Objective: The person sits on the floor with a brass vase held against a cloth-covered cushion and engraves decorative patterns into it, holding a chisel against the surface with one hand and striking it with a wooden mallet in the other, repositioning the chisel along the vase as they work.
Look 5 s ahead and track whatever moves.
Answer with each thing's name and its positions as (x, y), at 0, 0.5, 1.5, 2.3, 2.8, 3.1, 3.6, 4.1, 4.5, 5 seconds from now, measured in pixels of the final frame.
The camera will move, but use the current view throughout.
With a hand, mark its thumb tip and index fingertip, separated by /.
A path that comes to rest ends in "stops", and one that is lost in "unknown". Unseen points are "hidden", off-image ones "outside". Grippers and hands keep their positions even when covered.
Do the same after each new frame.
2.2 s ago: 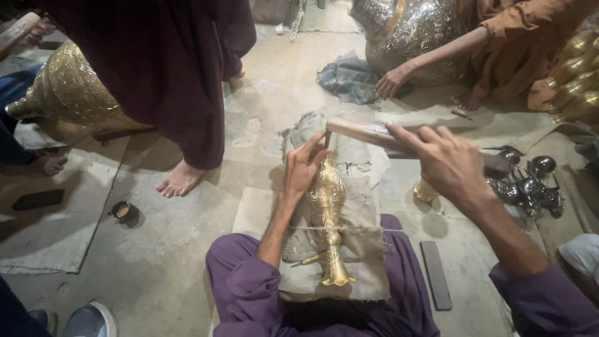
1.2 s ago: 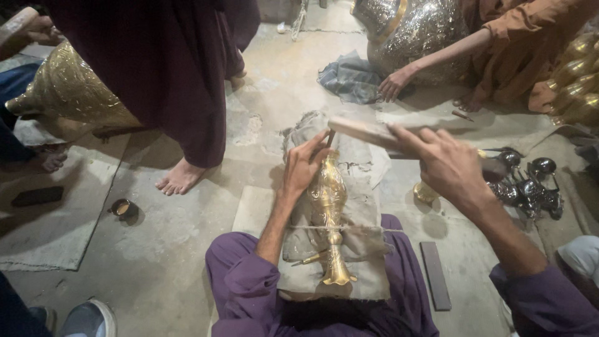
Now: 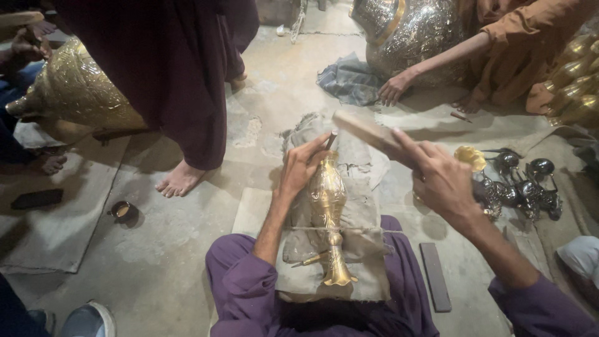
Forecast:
wooden mallet stick: (402, 152) (364, 237) (324, 274) (391, 248) (386, 241) (384, 244) (387, 240) (398, 189) (409, 167) (417, 163)
thin metal chisel: (329, 144) (280, 213) (290, 236) (290, 239) (292, 232) (291, 231) (283, 199) (331, 146) (336, 149) (337, 151)
left hand: (328, 154)/(328, 130) (291, 216)/(278, 202) (292, 242)/(284, 227) (297, 243)/(285, 226) (299, 238)/(288, 219) (298, 237)/(286, 220) (293, 206)/(280, 188) (335, 155)/(330, 132) (338, 156)/(335, 137) (338, 157)/(337, 139)
right hand: (418, 168)/(398, 131) (380, 269)/(370, 237) (345, 294)/(339, 266) (358, 258)/(367, 254) (354, 263)/(363, 256) (354, 264)/(362, 258) (353, 261)/(360, 256) (397, 222)/(409, 190) (416, 194)/(424, 158) (430, 170)/(407, 148)

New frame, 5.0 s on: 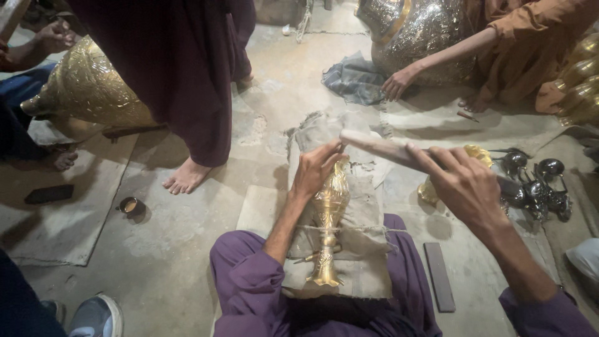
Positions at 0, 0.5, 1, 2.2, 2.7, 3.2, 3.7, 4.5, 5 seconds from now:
wooden mallet stick: (421, 162) (424, 158) (424, 151) (425, 148) (423, 147) (425, 147) (421, 144) (418, 141) (420, 139)
right hand: (434, 170)/(411, 147) (439, 164)/(417, 143) (437, 162)/(419, 136) (439, 155)/(407, 132) (435, 150)/(406, 130) (438, 153)/(403, 131) (431, 149)/(398, 129) (428, 158)/(417, 123) (427, 150)/(410, 121)

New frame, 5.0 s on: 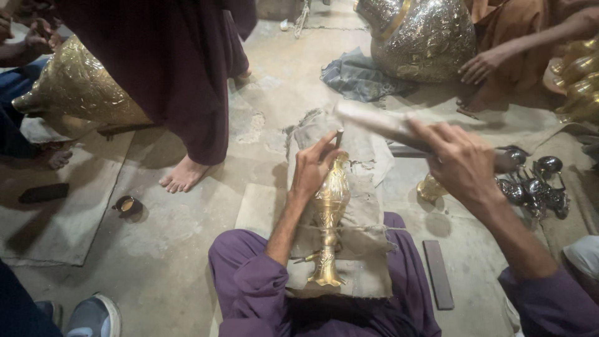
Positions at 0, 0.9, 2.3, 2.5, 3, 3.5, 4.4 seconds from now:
wooden mallet stick: (421, 137) (429, 141) (426, 139) (428, 143) (423, 144) (418, 150) (424, 144)
right hand: (428, 148)/(410, 119) (432, 151)/(411, 130) (433, 143)/(415, 122) (433, 145)/(411, 126) (429, 156)/(412, 130) (427, 170)/(415, 132) (430, 145)/(408, 127)

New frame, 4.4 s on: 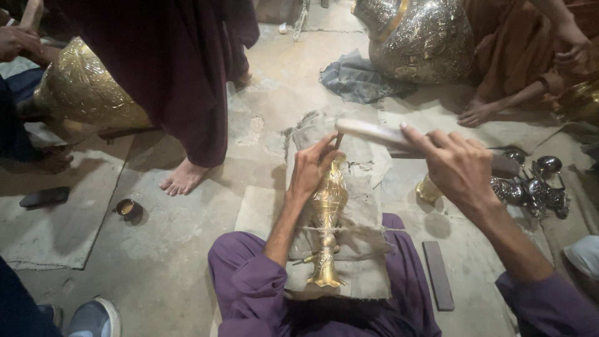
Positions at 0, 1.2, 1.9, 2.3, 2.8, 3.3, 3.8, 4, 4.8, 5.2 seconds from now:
wooden mallet stick: (422, 145) (414, 163) (406, 128) (415, 132) (407, 131) (404, 125) (404, 125) (404, 127) (416, 143) (402, 143)
thin metal chisel: (338, 143) (327, 145) stops
left hand: (339, 153)/(337, 132) (332, 153)/(325, 132) stops
right hand: (427, 146)/(406, 129) (418, 169)/(394, 150) (416, 142)/(393, 107) (417, 139)/(393, 118) (409, 139)/(386, 117) (416, 143)/(400, 103) (416, 149)/(400, 104) (417, 145)/(399, 105) (414, 149)/(393, 125) (413, 161)/(403, 123)

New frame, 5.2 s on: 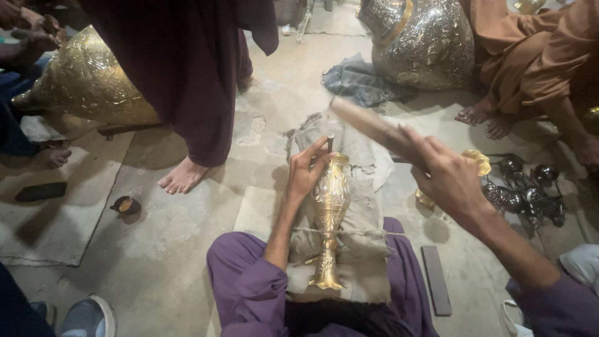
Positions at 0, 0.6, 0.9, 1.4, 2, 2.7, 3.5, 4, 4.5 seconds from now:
wooden mallet stick: (404, 147) (384, 194) (325, 281) (331, 276) (409, 238) (399, 169) (420, 149) (424, 151) (427, 151)
thin metal chisel: (329, 146) (292, 176) (301, 236) (301, 235) (300, 155) (337, 148) stops
left hand: (330, 156)/(327, 136) (300, 180)/(290, 170) (307, 242)/(294, 227) (307, 240)/(295, 223) (313, 167)/(299, 148) (340, 155)/(336, 137) stops
right hand: (415, 165)/(406, 127) (400, 229)/(393, 205) (347, 300)/(344, 272) (354, 290)/(347, 267) (366, 255)/(378, 246) (406, 197)/(416, 161) (430, 165)/(416, 133) (432, 161)/(413, 132) (432, 153)/(408, 134)

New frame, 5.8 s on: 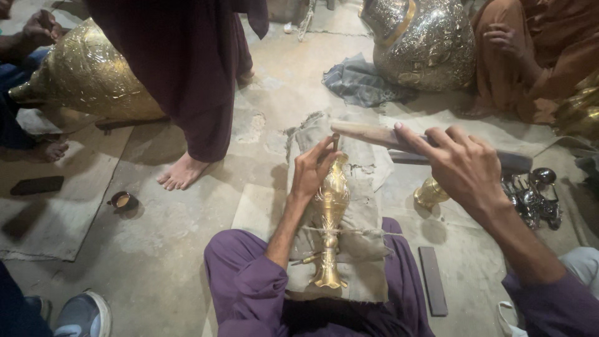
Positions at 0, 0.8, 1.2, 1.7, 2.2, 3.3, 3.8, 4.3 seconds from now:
right hand: (432, 148)/(402, 128) (430, 146)/(402, 118) (431, 143)/(406, 115) (429, 144)/(400, 116) (432, 149)/(401, 126) (429, 151)/(410, 115) (431, 143)/(404, 117) (433, 148)/(405, 120)

